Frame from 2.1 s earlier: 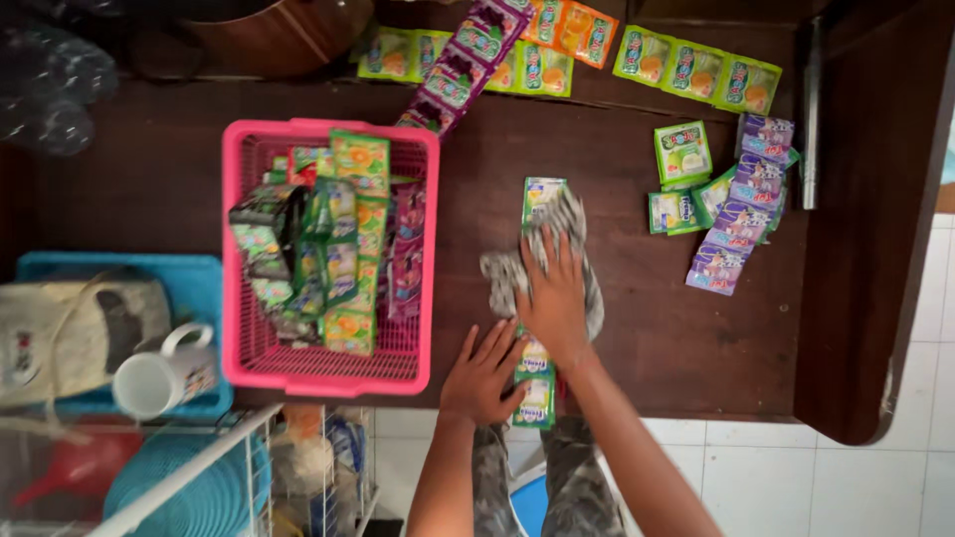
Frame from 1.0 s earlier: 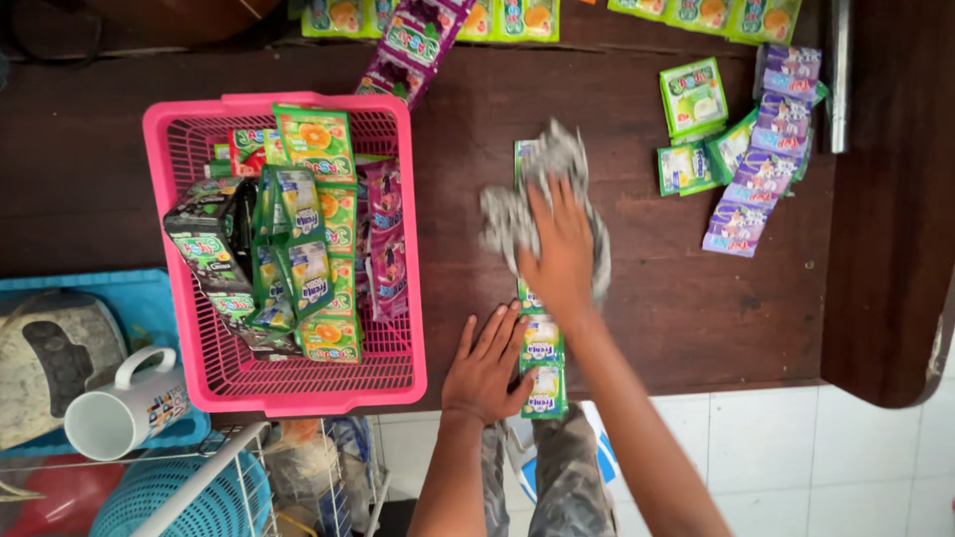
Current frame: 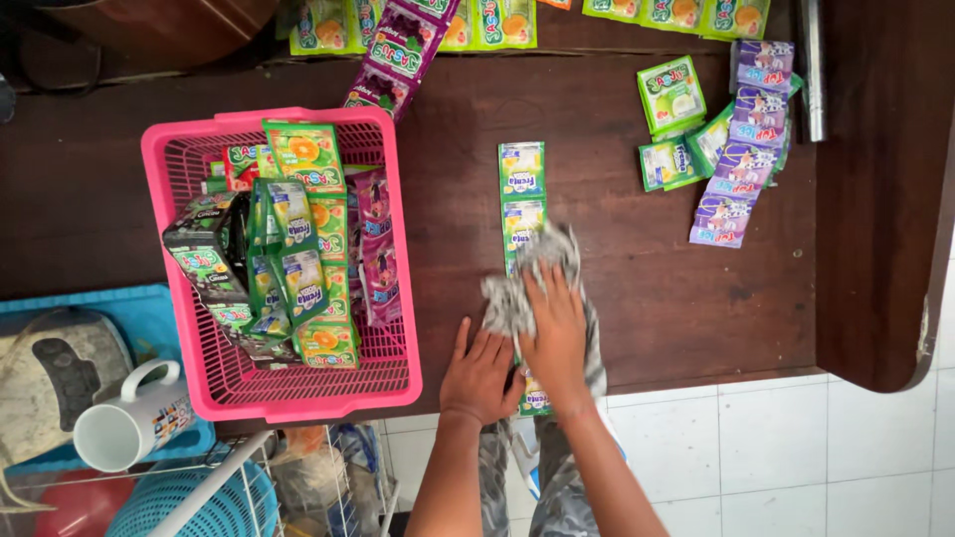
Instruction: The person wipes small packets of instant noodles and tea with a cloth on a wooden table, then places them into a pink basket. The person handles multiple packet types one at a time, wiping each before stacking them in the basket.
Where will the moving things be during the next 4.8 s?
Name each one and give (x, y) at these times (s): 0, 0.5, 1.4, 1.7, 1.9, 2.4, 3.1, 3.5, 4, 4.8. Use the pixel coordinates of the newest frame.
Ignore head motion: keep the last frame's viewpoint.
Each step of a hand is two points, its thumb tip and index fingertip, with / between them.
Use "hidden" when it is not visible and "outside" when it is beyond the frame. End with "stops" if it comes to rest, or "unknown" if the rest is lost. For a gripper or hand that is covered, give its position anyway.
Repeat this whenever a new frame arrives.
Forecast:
checkered cloth: (546, 301) (544, 301) (623, 300) (623, 300) (623, 300) (623, 300) (623, 300) (623, 300) (474, 256) (533, 306)
green Frenta sachet strip: (524, 261) (527, 266) (522, 287) (523, 285) (532, 293) (521, 297) (528, 292) (519, 284) (517, 281) (515, 261)
left hand: (520, 375)/(507, 341) (522, 380)/(508, 341) (526, 382)/(496, 319) (524, 378)/(491, 317) (526, 380)/(489, 316) (513, 365)/(497, 318) (521, 372)/(520, 329) (525, 376)/(511, 325) (526, 381)/(506, 338) (533, 386)/(503, 338)
right hand: (521, 326)/(527, 272) (525, 329)/(532, 278) (495, 263)/(527, 236) (504, 253)/(529, 232) (525, 253)/(534, 223) (558, 278)/(566, 247) (523, 198)/(527, 208) (614, 313)/(665, 271) (494, 303)/(491, 234) (540, 355)/(528, 293)

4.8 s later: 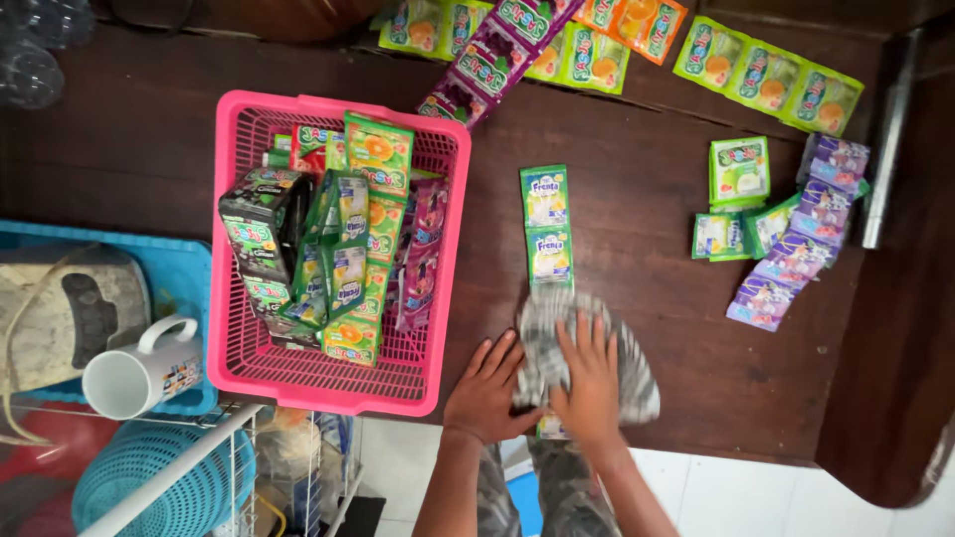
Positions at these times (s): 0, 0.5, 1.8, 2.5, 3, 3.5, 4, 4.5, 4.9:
checkered cloth: (585, 355) (649, 202) (578, 401) (592, 288) (617, 368) (592, 291) (583, 317) (664, 189) (664, 189)
green Frenta sachet strip: (551, 286) (545, 305) (558, 311) (545, 307) (554, 314) (543, 289) (551, 298) (559, 309) (575, 311)
left hand: (543, 412)/(522, 358) (540, 400)/(520, 331) (523, 420)/(529, 340) (546, 406)/(524, 342) (539, 409)/(529, 337) (549, 399)/(524, 352) (550, 404)/(539, 351) (551, 405)/(534, 336) (557, 409)/(537, 346)
right hand: (558, 385)/(562, 325) (648, 234)/(678, 190) (555, 419)/(566, 378) (562, 301)/(570, 252) (587, 374)/(597, 333) (560, 310)/(567, 265) (555, 344)/(557, 299) (572, 279)/(590, 256) (610, 284)/(619, 276)

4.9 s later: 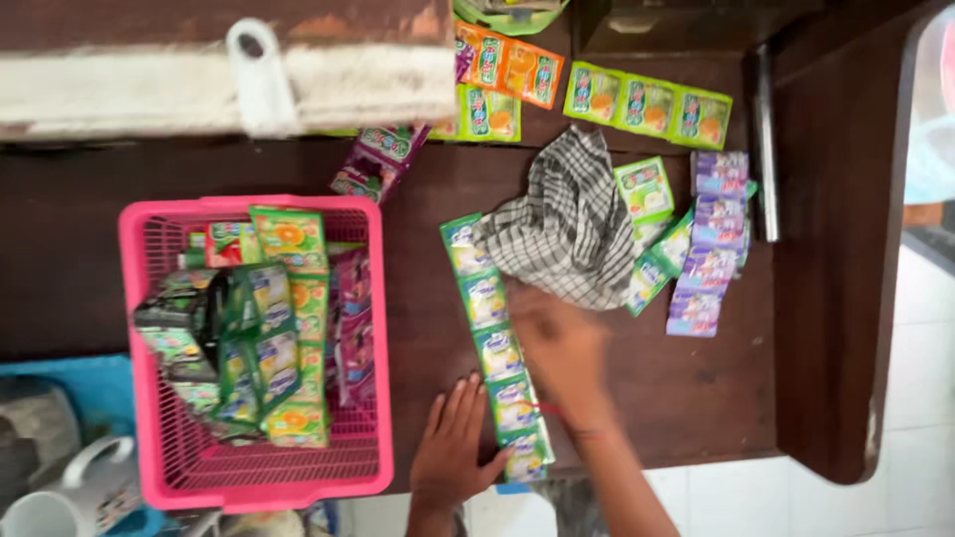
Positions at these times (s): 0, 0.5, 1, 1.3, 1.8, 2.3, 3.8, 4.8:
green Frenta sachet strip: (497, 349) (490, 332) (470, 322) (477, 364) (444, 484) (274, 380) (289, 382) (289, 382)
lavender sachet strip: (712, 243) (727, 240) (718, 255) (718, 255) (718, 255) (715, 243) (780, 412) outside
left hand: (510, 446)/(478, 386) (509, 433)/(476, 372) (496, 439)/(458, 373) (475, 457)/(423, 422) outside (291, 430)/(230, 403) (820, 514)/(783, 452) outside
right hand: (525, 315)/(531, 306) (699, 239)/(729, 216) (470, 331)/(501, 300) (459, 397)/(460, 376) outside/(409, 516) (706, 269)/(743, 251) (801, 518)/(852, 442) outside

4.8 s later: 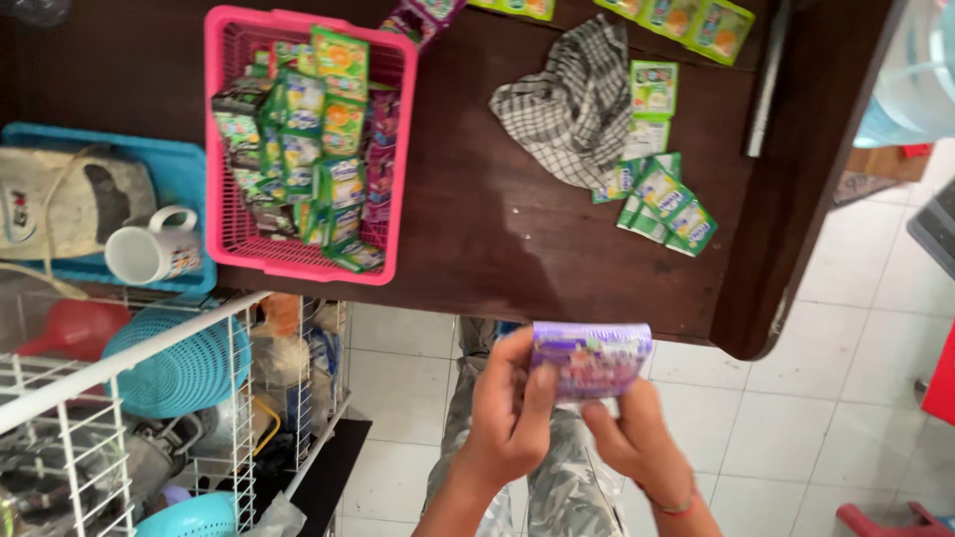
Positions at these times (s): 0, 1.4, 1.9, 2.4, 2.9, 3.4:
lavender sachet strip: (591, 361) (361, 147) (376, 168) stops
green Frenta sachet strip: (660, 201) (660, 201) (664, 212) (628, 331) (587, 335) (430, 421)
left hand: (551, 371)/(553, 336) (339, 224)/(303, 196) (510, 301)/(502, 275) (609, 328)/(616, 304) (572, 403)/(567, 359) (456, 436)/(433, 408)
right hand: (582, 395)/(575, 367) (474, 220)/(475, 203) (668, 244)/(689, 229) (610, 396)/(619, 377) (593, 400)/(616, 365) (493, 409)/(517, 361)

